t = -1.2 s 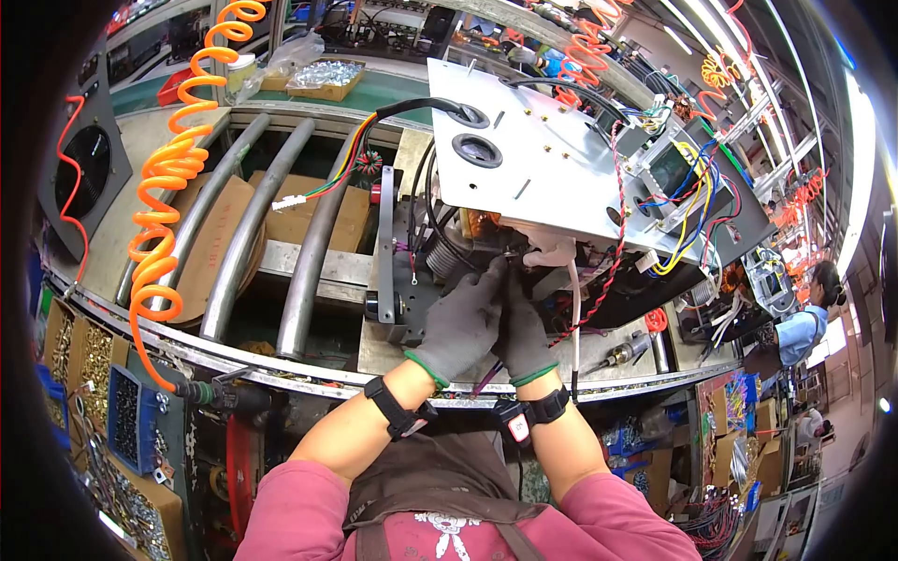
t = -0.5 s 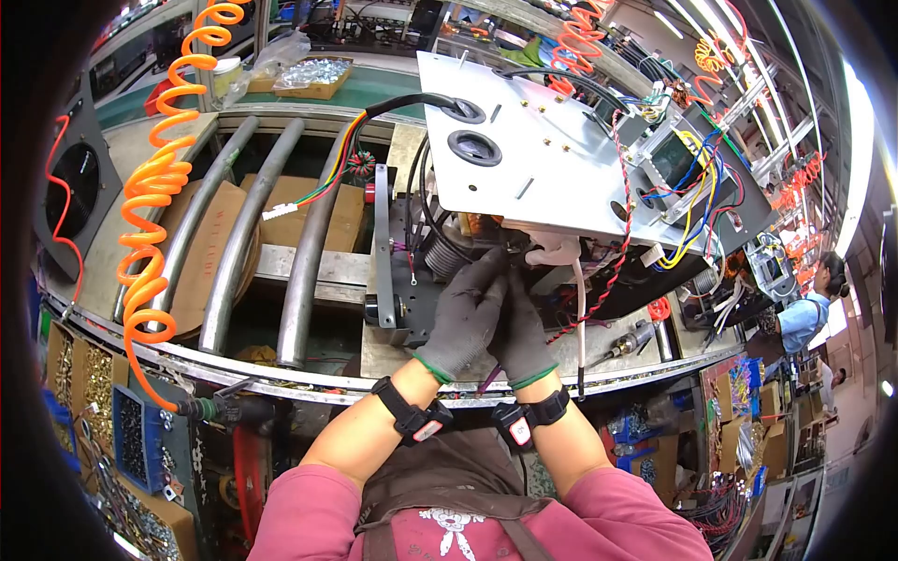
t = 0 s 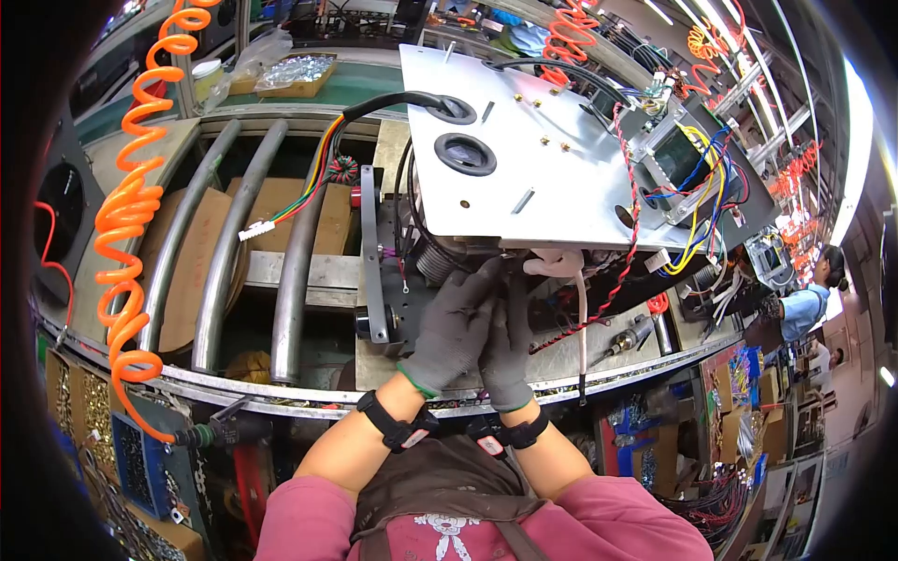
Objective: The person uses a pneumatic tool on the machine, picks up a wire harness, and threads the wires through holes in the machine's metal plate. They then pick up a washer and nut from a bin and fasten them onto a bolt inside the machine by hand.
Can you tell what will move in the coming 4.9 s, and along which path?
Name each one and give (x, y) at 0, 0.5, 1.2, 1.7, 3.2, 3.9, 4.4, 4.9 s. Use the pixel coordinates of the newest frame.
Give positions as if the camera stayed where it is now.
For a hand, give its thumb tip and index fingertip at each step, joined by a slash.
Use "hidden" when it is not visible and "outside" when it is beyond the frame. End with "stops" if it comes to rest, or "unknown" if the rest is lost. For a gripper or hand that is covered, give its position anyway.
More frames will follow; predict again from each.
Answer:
left hand: (484, 299)/(493, 263) (486, 291)/(498, 260) (485, 268)/(486, 244) (500, 269)/(504, 251) (489, 258)/(494, 235) (510, 264)/(505, 249) (516, 271)/(511, 250) (519, 296)/(522, 272)
right hand: (500, 304)/(514, 270) (499, 299)/(504, 270) (508, 305)/(514, 276) (497, 311)/(505, 283) (498, 313)/(508, 279) (508, 284)/(512, 290) (521, 293)/(525, 290) (524, 293)/(530, 272)

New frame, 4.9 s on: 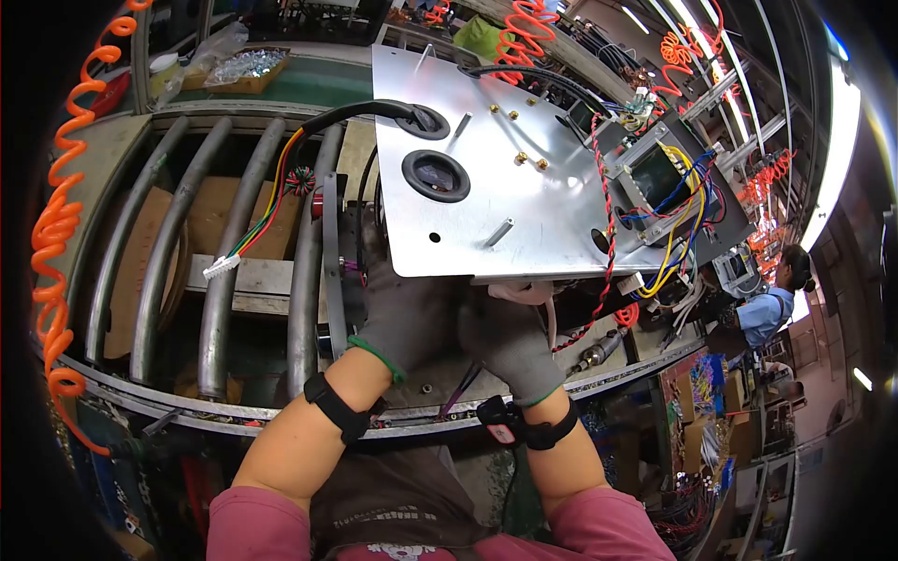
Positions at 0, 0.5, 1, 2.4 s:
left hand: (459, 313)/(463, 286) (459, 301)/(461, 275) (458, 294)/(463, 268) (447, 379)/(444, 364)

